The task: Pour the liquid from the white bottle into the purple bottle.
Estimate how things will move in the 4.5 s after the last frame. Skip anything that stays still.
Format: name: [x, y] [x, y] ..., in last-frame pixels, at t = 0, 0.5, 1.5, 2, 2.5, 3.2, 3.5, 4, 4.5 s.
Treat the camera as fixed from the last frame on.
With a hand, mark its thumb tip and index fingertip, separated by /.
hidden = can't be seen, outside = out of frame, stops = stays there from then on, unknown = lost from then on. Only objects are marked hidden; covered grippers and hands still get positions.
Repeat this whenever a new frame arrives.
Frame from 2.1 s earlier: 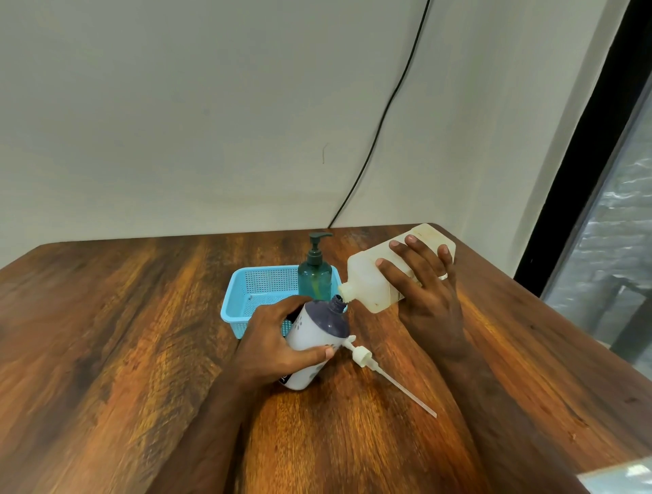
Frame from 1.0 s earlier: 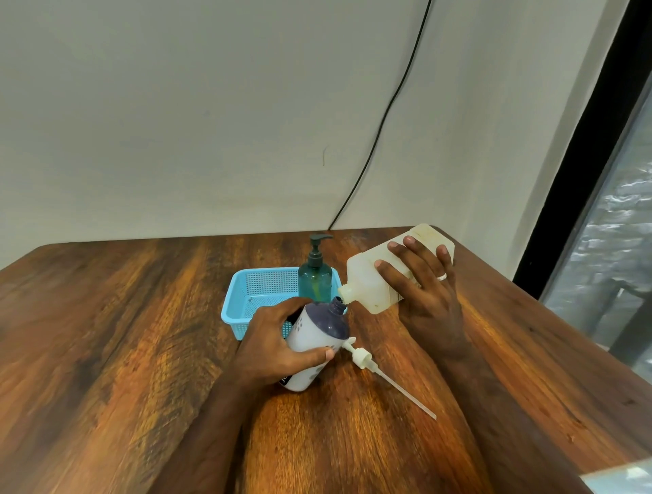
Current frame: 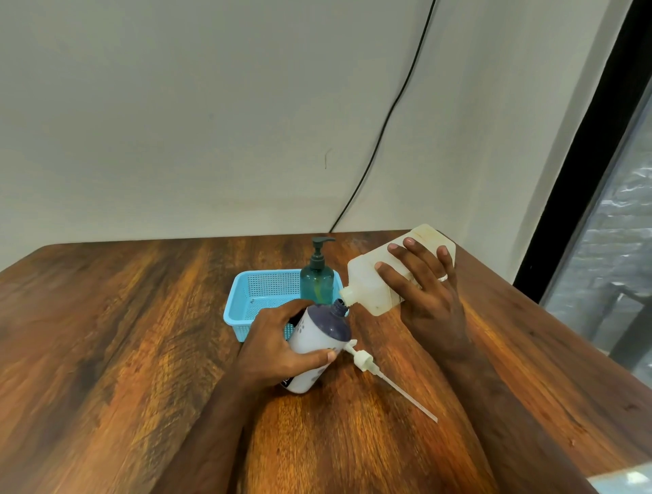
white translucent rectangular bottle: [396, 271] [396, 270] [395, 267] [394, 266] [393, 264] [391, 262] stops
right hand: [390, 292]/[384, 257] [390, 294]/[383, 256] [392, 291]/[381, 255] [391, 288]/[379, 253] [390, 287]/[377, 254] [391, 281]/[375, 252] stops

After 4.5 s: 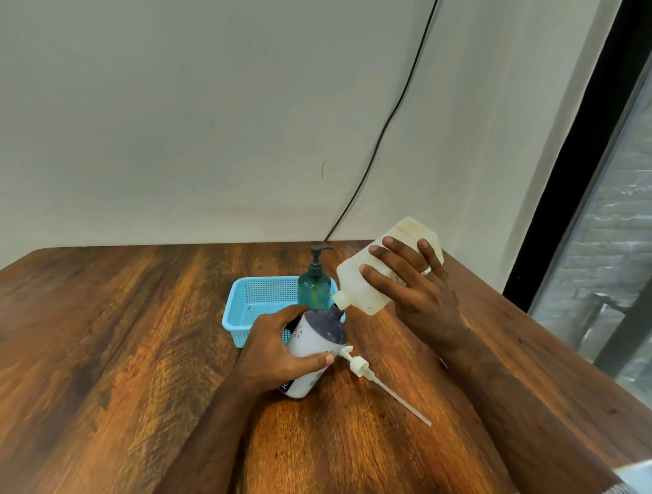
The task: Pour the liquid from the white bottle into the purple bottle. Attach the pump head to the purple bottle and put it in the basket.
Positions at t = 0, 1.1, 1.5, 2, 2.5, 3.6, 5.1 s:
white translucent rectangular bottle: [385, 267] [388, 264] [386, 262] [387, 261] [392, 271] [386, 313] [386, 309]
purple bottle with white label: [312, 351] [312, 352] [312, 351] [312, 351] [313, 351] [325, 348] [327, 352]
white pump head with straight tube: [361, 368] [361, 368] [361, 368] [361, 368] [361, 368] [361, 368] [367, 334]
right hand: [384, 288]/[368, 259] [385, 282]/[366, 257] [385, 281]/[364, 256] [384, 283]/[363, 257] [380, 296]/[371, 262] [366, 326]/[403, 290] [357, 331]/[364, 321]

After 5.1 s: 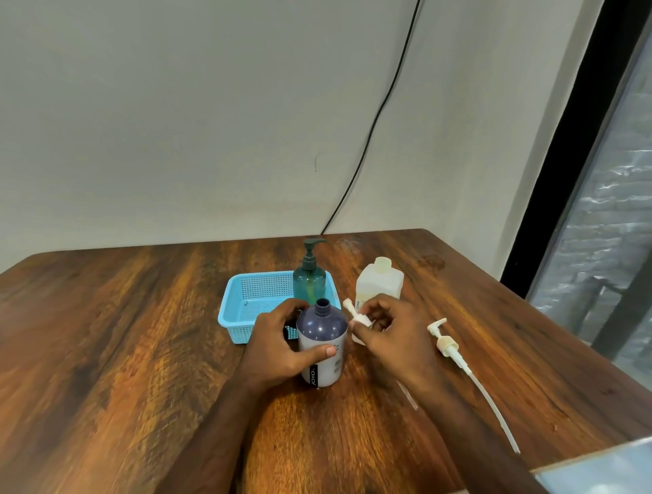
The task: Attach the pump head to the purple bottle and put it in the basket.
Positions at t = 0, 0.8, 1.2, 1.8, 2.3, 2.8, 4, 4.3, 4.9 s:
white pump head with straight tube: [362, 325] [360, 220] [328, 275] [322, 301] stops
right hand: [352, 322]/[359, 312] [356, 222]/[371, 212] [323, 277]/[335, 261] [321, 301]/[324, 293] [321, 304]/[327, 286] [312, 308]/[330, 289] [307, 308]/[326, 281] [319, 304]/[323, 288] [313, 307]/[324, 291]

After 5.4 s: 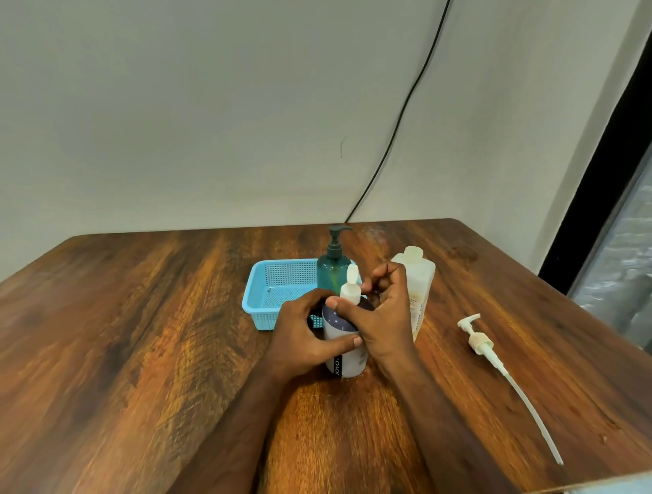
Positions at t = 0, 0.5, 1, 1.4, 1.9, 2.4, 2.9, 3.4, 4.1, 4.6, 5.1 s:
purple bottle with white label: [345, 336] [346, 335] [346, 336] [345, 336] [343, 337] [343, 339] [344, 326] [294, 258] [276, 280] stops
white pump head with straight tube: [350, 291] [349, 292] [350, 291] [347, 292] [348, 290] [346, 290] [346, 281] [296, 211] [277, 246] stops
left hand: [360, 335]/[344, 295] [362, 333]/[343, 292] [360, 334]/[344, 294] [357, 333]/[344, 286] [360, 333]/[345, 286] [340, 319]/[334, 283] [283, 264]/[292, 281] [256, 248]/[255, 262] [243, 264]/[248, 270] [278, 268]/[282, 272] [249, 290]/[245, 289]
right hand: [329, 299]/[366, 275] [347, 293]/[363, 267] [338, 298]/[366, 273] [349, 289]/[337, 280] [342, 292]/[347, 279] [336, 294]/[345, 282] [322, 328]/[345, 275] [264, 249]/[294, 214] [257, 284]/[277, 251] [353, 286]/[360, 271] [346, 297]/[357, 288]

